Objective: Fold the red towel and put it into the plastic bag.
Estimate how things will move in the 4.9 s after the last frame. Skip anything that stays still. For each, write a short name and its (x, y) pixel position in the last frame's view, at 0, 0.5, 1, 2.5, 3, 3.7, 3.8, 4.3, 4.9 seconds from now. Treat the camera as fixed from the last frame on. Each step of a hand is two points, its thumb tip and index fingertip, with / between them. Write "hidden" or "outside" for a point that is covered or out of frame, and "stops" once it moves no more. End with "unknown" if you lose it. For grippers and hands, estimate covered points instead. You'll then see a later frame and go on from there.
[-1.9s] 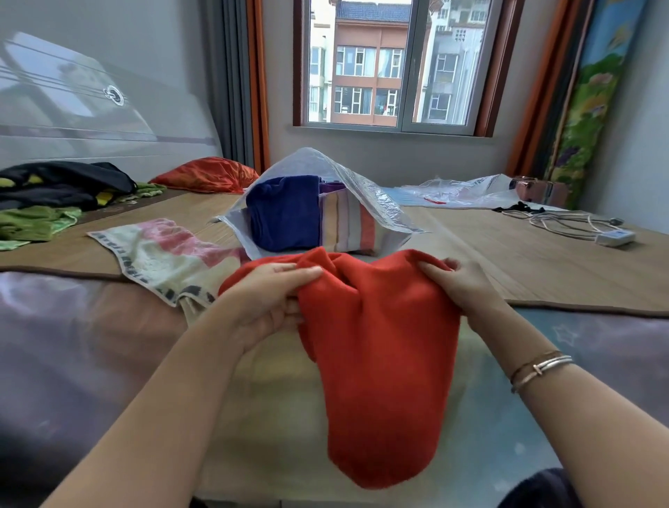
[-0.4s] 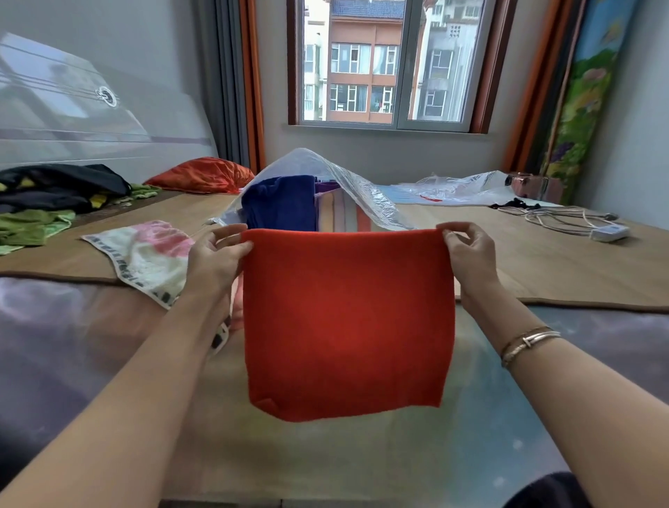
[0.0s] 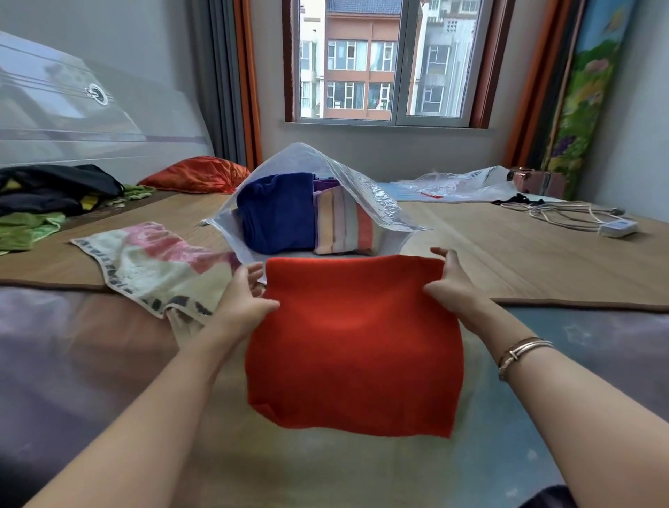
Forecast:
red towel: (355, 344) (355, 344) (364, 305) (357, 343) (348, 313) (329, 283) (313, 281) (304, 251) (319, 191)
left hand: (277, 305)/(262, 268) (280, 326)/(260, 317) (263, 245)/(259, 242) (260, 308)/(262, 305) (260, 267)/(247, 269) (288, 228)/(327, 247) (303, 240)/(311, 249) (279, 228)/(281, 229) (308, 244)/(292, 218)
right hand: (432, 290)/(430, 255) (429, 315)/(431, 324) (475, 231)/(469, 232) (424, 334)/(431, 320) (424, 269)/(429, 268) (298, 292)/(301, 247) (324, 279)/(294, 260) (317, 239)/(322, 236) (334, 184)/(355, 170)

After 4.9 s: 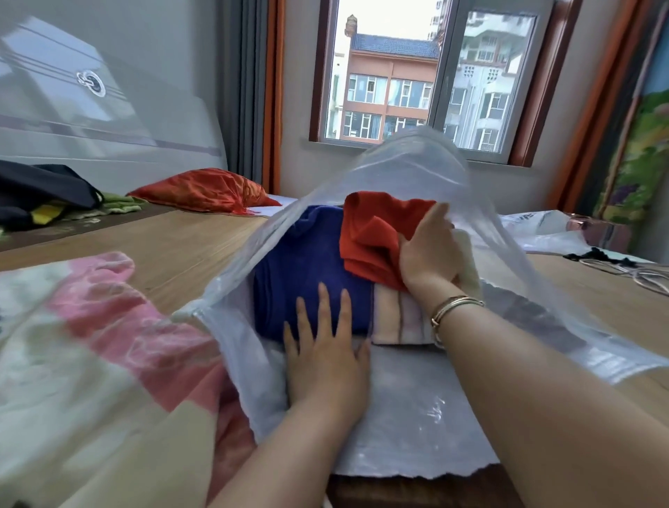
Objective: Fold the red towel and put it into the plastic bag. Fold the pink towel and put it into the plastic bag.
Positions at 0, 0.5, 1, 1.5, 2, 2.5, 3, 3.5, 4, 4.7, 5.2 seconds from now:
red towel: (380, 236) (382, 215) (375, 213) (421, 228) stops
pink and cream towel: (110, 372) (110, 372) (110, 372) (110, 372) (119, 404) (164, 502) (214, 485) outside outside outside outside
left hand: (363, 328)/(338, 279) (362, 356)/(350, 312) (356, 338)/(352, 294) (307, 461)/(316, 367) outside unknown
right hand: (406, 226)/(441, 208) (371, 246)/(375, 202) (391, 232)/(390, 197) (414, 388)/(380, 345) outside outside unknown

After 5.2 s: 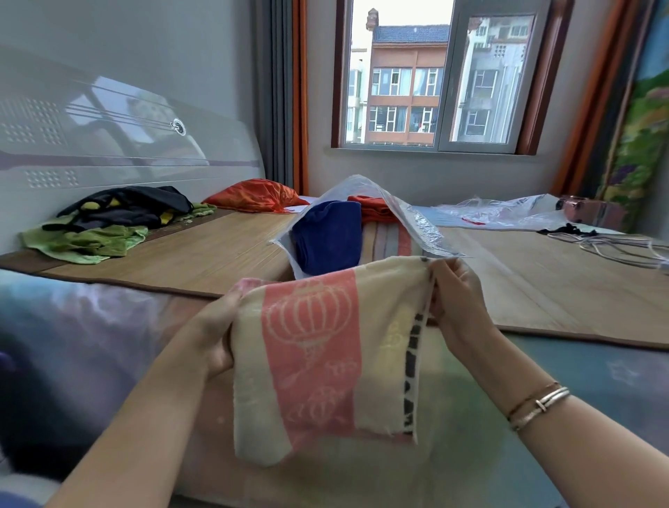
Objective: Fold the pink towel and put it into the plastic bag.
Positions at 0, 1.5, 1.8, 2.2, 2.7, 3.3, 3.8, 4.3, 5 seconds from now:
pink and cream towel: (324, 351) (374, 327) (380, 323) (379, 340) (375, 344) (375, 372) (370, 385) (380, 350) (379, 363)
left hand: (246, 282)/(273, 289) (288, 229)/(281, 224) (282, 230)/(271, 212) (276, 243)/(293, 234) (294, 269)/(293, 269) (278, 324)/(280, 325) (309, 332)/(285, 331) (301, 315)/(303, 295) (302, 332)/(303, 302)
right hand: (429, 262)/(430, 268) (479, 246)/(466, 220) (497, 239)/(485, 211) (493, 229)/(486, 225) (457, 259)/(464, 257) (496, 322)/(500, 334) (447, 337)/(445, 350) (473, 298)/(473, 309) (465, 326)/(467, 330)

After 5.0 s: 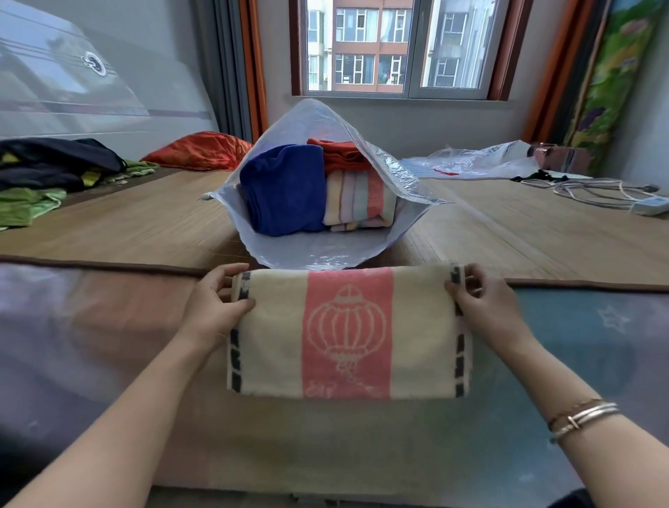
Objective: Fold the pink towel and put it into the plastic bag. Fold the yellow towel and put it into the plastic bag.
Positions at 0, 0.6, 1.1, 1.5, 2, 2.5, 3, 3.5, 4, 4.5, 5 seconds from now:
pink and cream towel: (348, 333) (349, 333) (314, 277) (278, 264) (310, 215) (356, 197) (357, 184) stops
left hand: (254, 304)/(253, 267) (261, 286)/(243, 284) (311, 230)/(291, 179) (288, 212)/(265, 186) (275, 197)/(279, 194) (323, 233)/(307, 211) (326, 244)/(319, 225) (293, 223)/(292, 205) (73, 220)/(94, 212) (24, 219)/outside (19, 206)/(25, 202)
right hand: (446, 283)/(449, 286) (428, 311)/(443, 259) (317, 262)/(323, 159) (289, 266)/(266, 225) (309, 185)/(316, 180) (373, 180)/(381, 157) (322, 204)/(330, 169) (318, 223)/(315, 186) (109, 204)/(114, 189) (87, 205)/(93, 186) (102, 193)/(109, 181)

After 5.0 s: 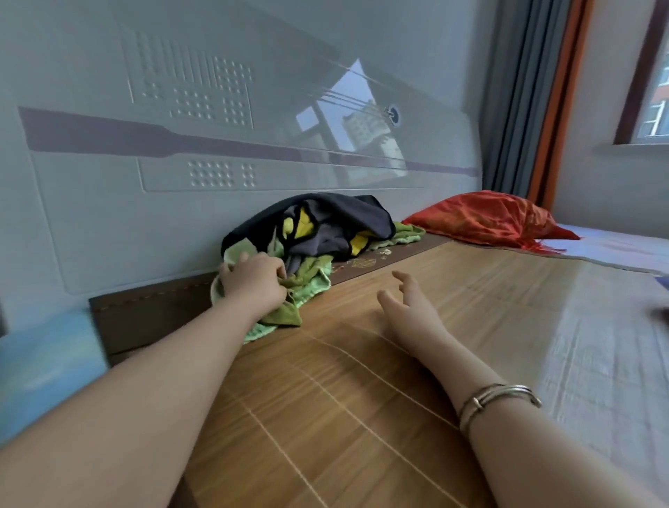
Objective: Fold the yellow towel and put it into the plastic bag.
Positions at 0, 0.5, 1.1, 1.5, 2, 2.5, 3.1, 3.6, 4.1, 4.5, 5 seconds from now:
yellow and grey towel: (353, 228) (475, 305) outside hidden hidden hidden hidden hidden hidden hidden hidden
dark grey and yellow towel: (305, 223) (373, 318) (398, 389) (412, 414) stops
green cloth: (287, 285) outside hidden outside stops
left hand: (278, 283)/(285, 277) (598, 491)/(588, 460) unknown
right hand: (379, 289)/(390, 266) (537, 334)/(534, 311) unknown

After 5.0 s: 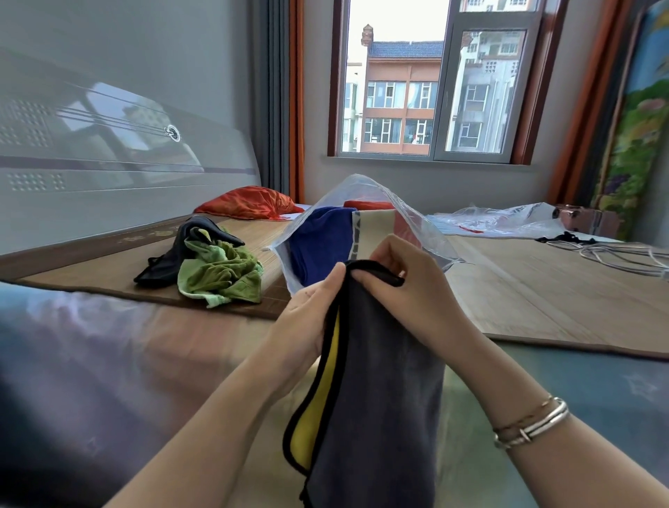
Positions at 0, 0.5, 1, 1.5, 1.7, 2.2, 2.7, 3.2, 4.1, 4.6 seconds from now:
yellow and grey towel: (371, 393) (339, 375) (372, 352) (358, 364) (357, 365) (355, 365) (362, 331) (377, 339) (360, 316) (345, 255)
left hand: (343, 273)/(368, 283) (316, 277)/(328, 276) (305, 256)/(305, 261) (314, 320)/(298, 285) (299, 344)/(303, 342) (314, 378)/(295, 366) (294, 355)/(323, 329) (328, 329)/(318, 342) (320, 292)/(320, 286) (320, 247)/(310, 218)
right hand: (352, 270)/(370, 272) (430, 318)/(419, 294) (443, 251)/(458, 253) (410, 331)/(399, 298) (436, 361)/(402, 336) (410, 404)/(391, 378) (415, 321)/(411, 334) (419, 304)/(416, 322) (398, 283)/(394, 277) (370, 237)/(388, 233)

